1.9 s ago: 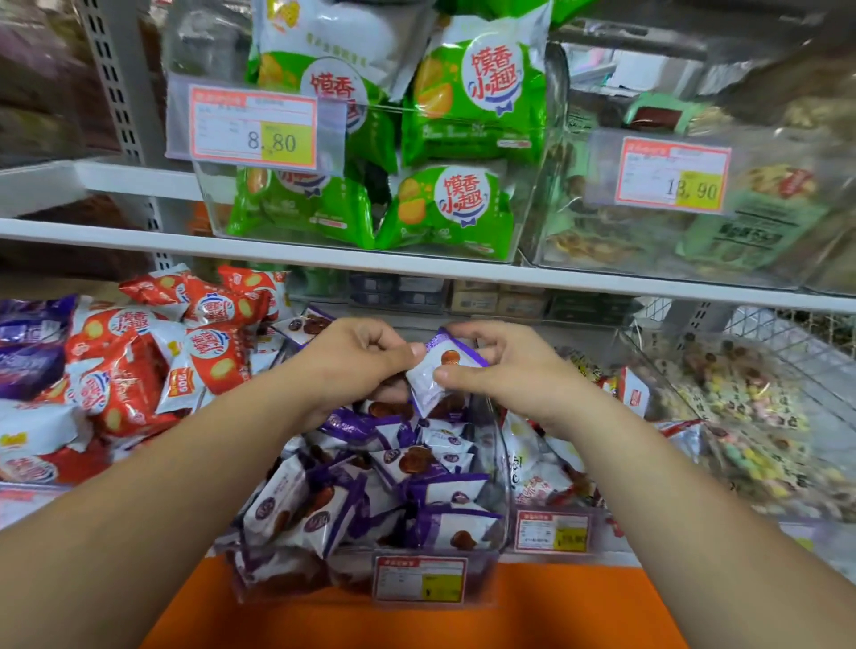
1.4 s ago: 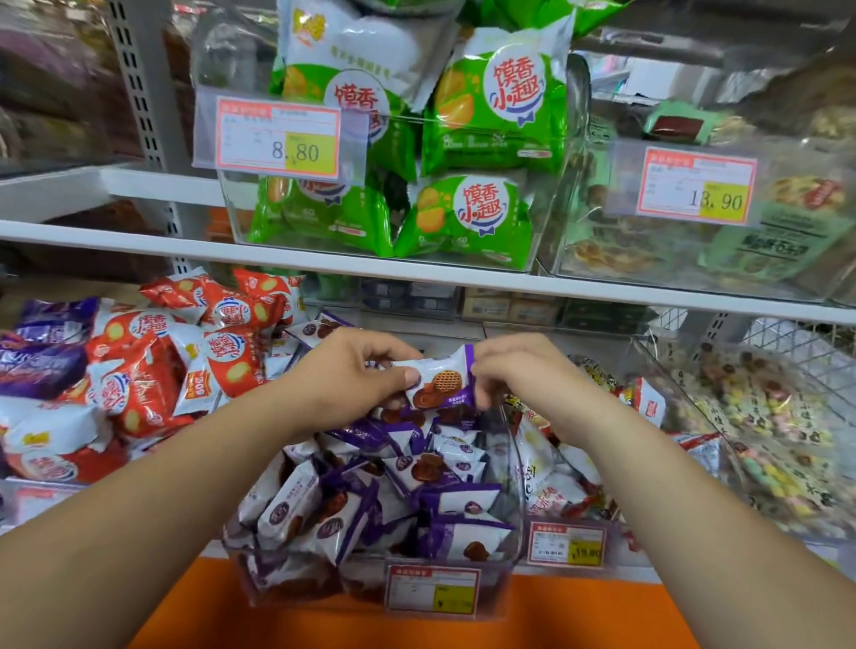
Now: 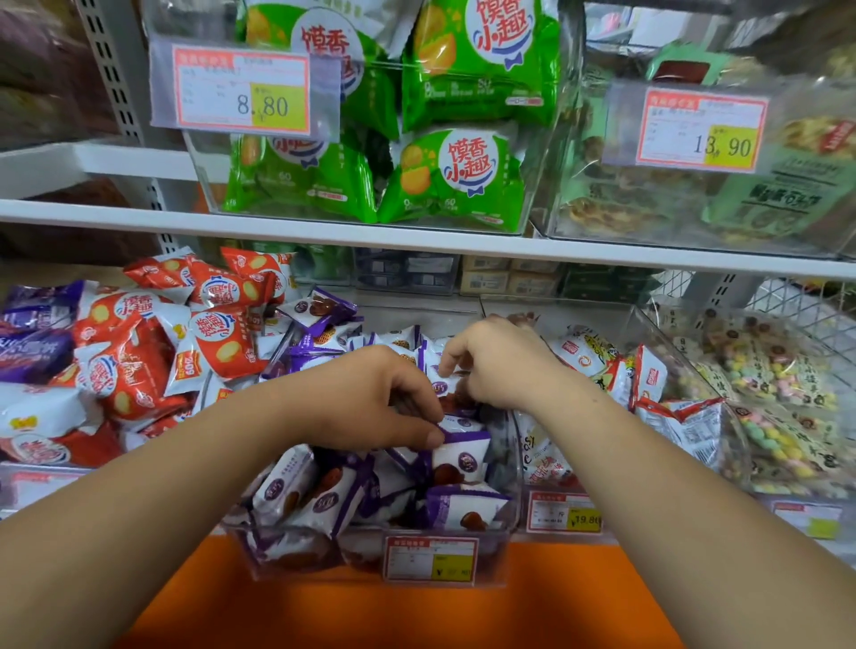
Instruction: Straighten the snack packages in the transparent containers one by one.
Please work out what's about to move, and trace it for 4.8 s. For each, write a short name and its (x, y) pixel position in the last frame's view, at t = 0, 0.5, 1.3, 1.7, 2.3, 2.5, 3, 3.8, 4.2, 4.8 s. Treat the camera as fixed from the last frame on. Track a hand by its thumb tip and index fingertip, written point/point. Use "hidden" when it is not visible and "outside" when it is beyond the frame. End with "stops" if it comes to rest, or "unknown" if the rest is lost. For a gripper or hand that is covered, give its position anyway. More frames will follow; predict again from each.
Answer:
purple and white snack packet: (457, 458) (422, 441) (434, 437) (426, 419) (432, 413) (439, 413) (440, 416) (440, 416) (440, 416) hidden
purple and white snack packet: hidden hidden hidden hidden (390, 418) (385, 417) (404, 358) (409, 374) (398, 370) (432, 379)
left hand: (443, 431)/(447, 425) (396, 437)/(408, 402) (413, 439)/(424, 427) (420, 393)/(425, 384) (384, 408)/(355, 412) (369, 418)/(384, 407) (396, 352)/(409, 334) (414, 335)/(402, 360) (379, 360)/(391, 327) (420, 388)/(405, 380)
right hand: (459, 381)/(440, 372) (471, 355)/(448, 356) (451, 451)/(438, 406) (436, 414)/(422, 371) (440, 404)/(444, 388) (440, 412)/(458, 388) (430, 389)/(424, 356) (410, 392)/(418, 385) (431, 381)/(427, 333) (440, 395)/(440, 364)

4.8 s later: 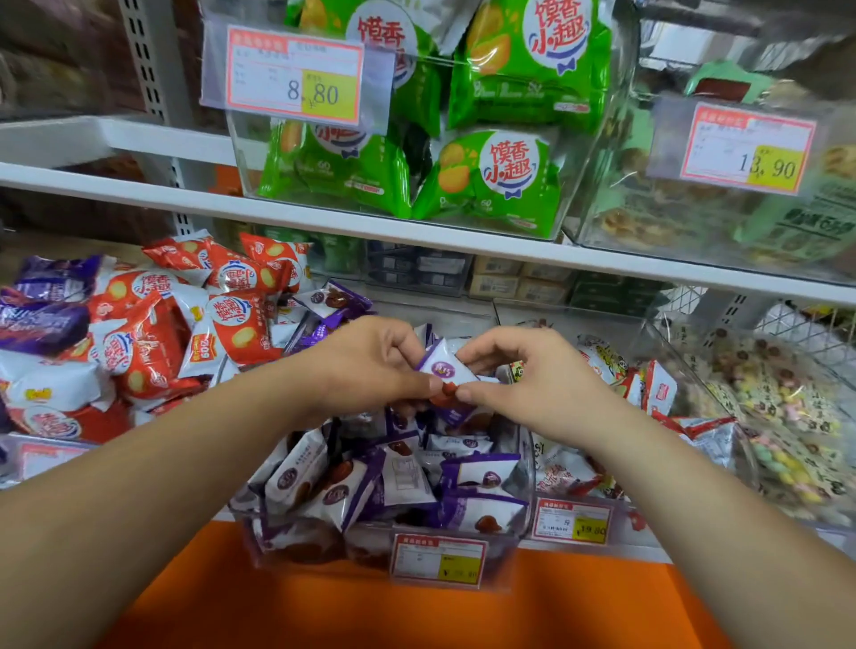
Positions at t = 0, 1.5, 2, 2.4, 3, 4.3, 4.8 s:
purple and white snack packet: (448, 379) (453, 426) (449, 431) hidden hidden hidden hidden
purple and white snack packet: (399, 475) (398, 388) (405, 369) (440, 424) (461, 435) hidden hidden
purple and white snack packet: (479, 471) (479, 471) (479, 471) (479, 471) (479, 471) (461, 448) (484, 472)
purple and white snack packet: (477, 513) (477, 513) (477, 513) (477, 513) (477, 513) (477, 513) (495, 516)
left hand: (436, 388)/(421, 379) (381, 389)/(393, 338) (393, 387)/(399, 342) (451, 424)/(469, 366) (442, 435)/(451, 416) (437, 429)/(435, 420) (488, 500)/(472, 486)
right hand: (455, 395)/(458, 365) (457, 416)/(456, 409) (465, 429)/(462, 411) (472, 418)/(465, 402) (480, 442)/(489, 423) (474, 448)/(454, 424) (483, 462)/(476, 463)

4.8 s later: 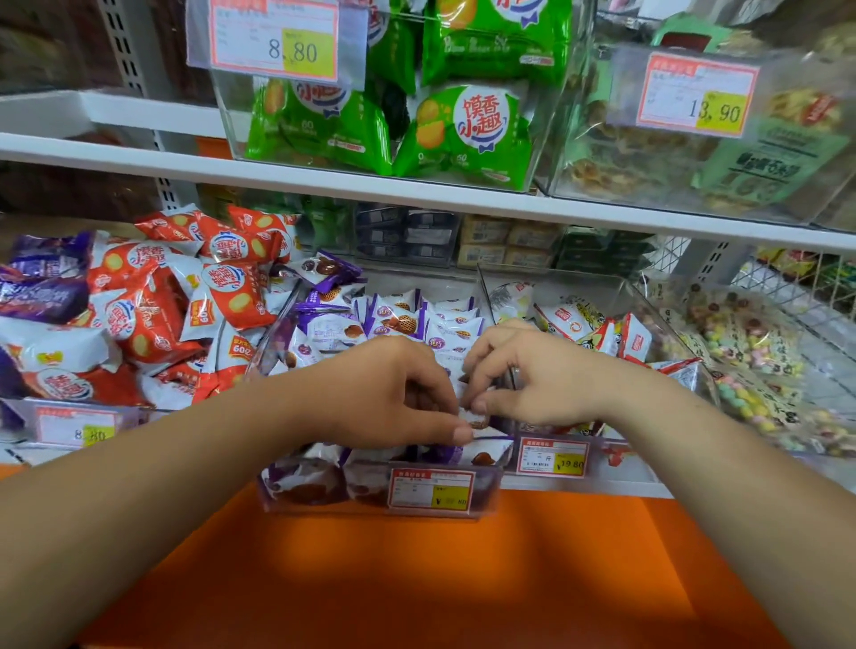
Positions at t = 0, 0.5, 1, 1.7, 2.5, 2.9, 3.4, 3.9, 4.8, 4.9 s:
purple and white snack packet: (481, 450) (454, 402) (456, 360) (437, 370) (451, 442) (448, 443) (457, 446) stops
purple and white snack packet: (340, 435) (340, 435) (340, 435) (340, 435) (346, 434) (383, 409) (385, 384) (372, 417) (371, 441) (371, 441)
left hand: (473, 431)/(459, 422) (432, 387)/(432, 393) (439, 321)/(428, 362) (443, 349)/(439, 344) (354, 430)/(396, 400) (395, 382)/(373, 363) (366, 365)/(332, 369) (313, 399)/(336, 387) (367, 372)/(355, 364) (359, 353)/(359, 345)
right hand: (470, 406)/(464, 406) (480, 414)/(470, 387) (460, 387)/(460, 345) (452, 336)/(461, 304) (446, 447)/(440, 423) (445, 438)/(453, 426) (392, 394)/(384, 332) (380, 419)/(381, 393) (380, 362)/(387, 355) (383, 373)/(392, 355)

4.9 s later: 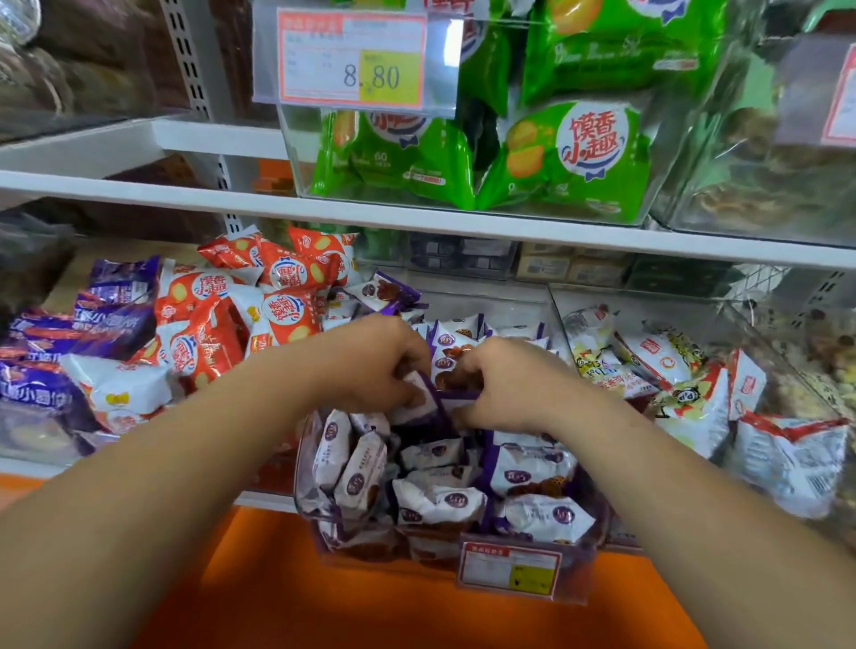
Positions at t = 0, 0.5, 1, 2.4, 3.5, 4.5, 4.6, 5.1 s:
purple and white snack packet: (416, 399) (402, 384) (420, 357) (445, 362) (446, 378) hidden hidden hidden
purple and white snack packet: (459, 407) (446, 409) (501, 357) (544, 462) stops
purple and white snack packet: (361, 474) (361, 474) (361, 474) (361, 474) (372, 482) (404, 421) (425, 406) (426, 394)
left hand: (422, 393)/(421, 383) (403, 372)/(409, 361) (420, 328)/(412, 337) (426, 381)/(442, 384) (387, 465)/(416, 444) (395, 383)/(415, 370) (395, 381)/(420, 363) (434, 368)/(426, 369)
right hand: (448, 416)/(456, 393) (432, 422)/(460, 400) (519, 315)/(516, 313) (453, 364)/(465, 364) (454, 453)/(448, 455) (437, 436)/(419, 376) (442, 425)/(432, 389) (435, 442)/(443, 360)

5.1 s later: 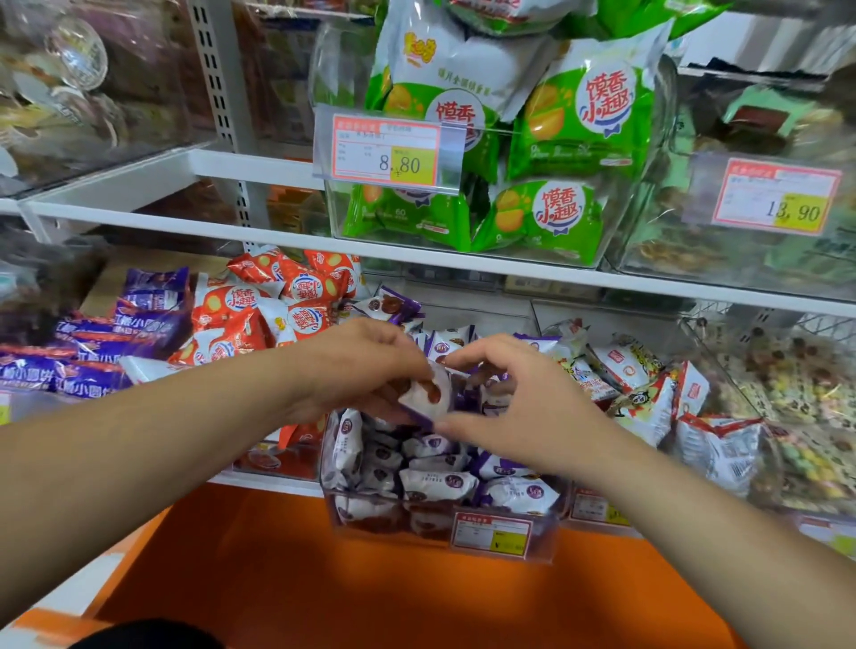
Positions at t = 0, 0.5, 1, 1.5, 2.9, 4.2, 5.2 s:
purple and white snack packet: (428, 393) (451, 384) (448, 455) (437, 452) stops
purple and white snack packet: (526, 354) (526, 354) (526, 354) (526, 354) (528, 349) (493, 344) hidden
left hand: (435, 373)/(428, 373) (442, 368)/(448, 382) (447, 457)/(442, 454) (388, 415)/(415, 395) (446, 365)/(451, 364) (438, 393)/(450, 342) (455, 382)/(450, 322)
right hand: (437, 430)/(443, 367) (474, 385)/(466, 387) (453, 449)/(447, 449) (444, 423)/(432, 419) (533, 377)/(523, 371) (484, 362)/(480, 332) (465, 371)/(470, 332)

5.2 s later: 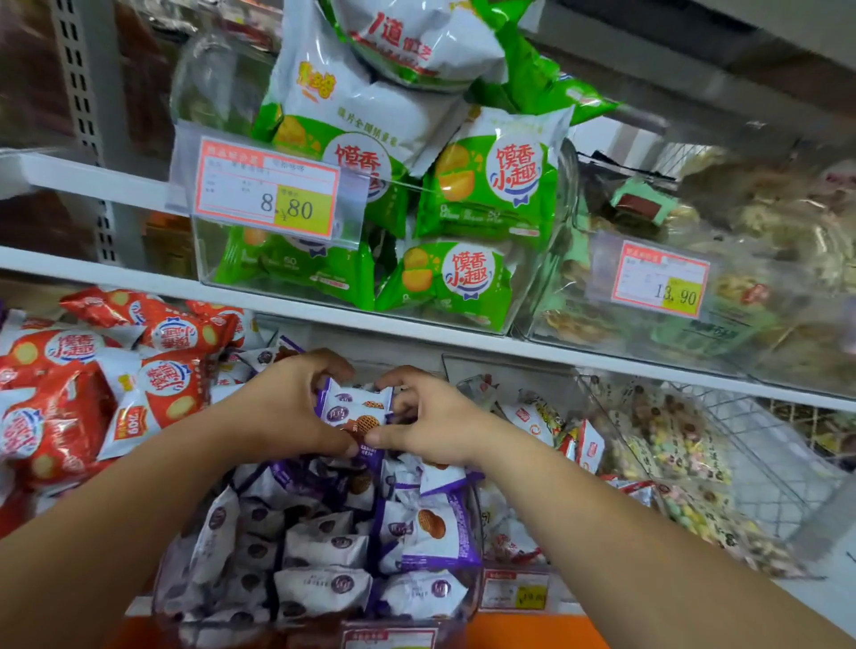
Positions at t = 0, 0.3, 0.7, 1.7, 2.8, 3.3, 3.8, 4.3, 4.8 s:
purple and white snack packet: (433, 529) (433, 529) (433, 529) (421, 507) (341, 571) (332, 535) stops
purple and white snack packet: (354, 408) (361, 408) (375, 399) hidden (341, 410) (368, 423) (400, 422) (359, 382) hidden
left hand: (355, 453)/(354, 381) (340, 449)/(346, 377) (358, 425)/(354, 387) (379, 477)/(383, 469) (319, 472)/(329, 464) (360, 434)/(364, 404) (385, 462)/(368, 430) (367, 406)/(338, 388) (376, 385)/(404, 381)
right hand: (367, 439)/(376, 391) (379, 424)/(377, 383) (368, 418)/(373, 365) (404, 523)/(397, 487) (355, 580)/(350, 525) (369, 437)/(383, 402) (395, 460)/(428, 421) (413, 431)/(447, 421) (415, 423)/(442, 381)

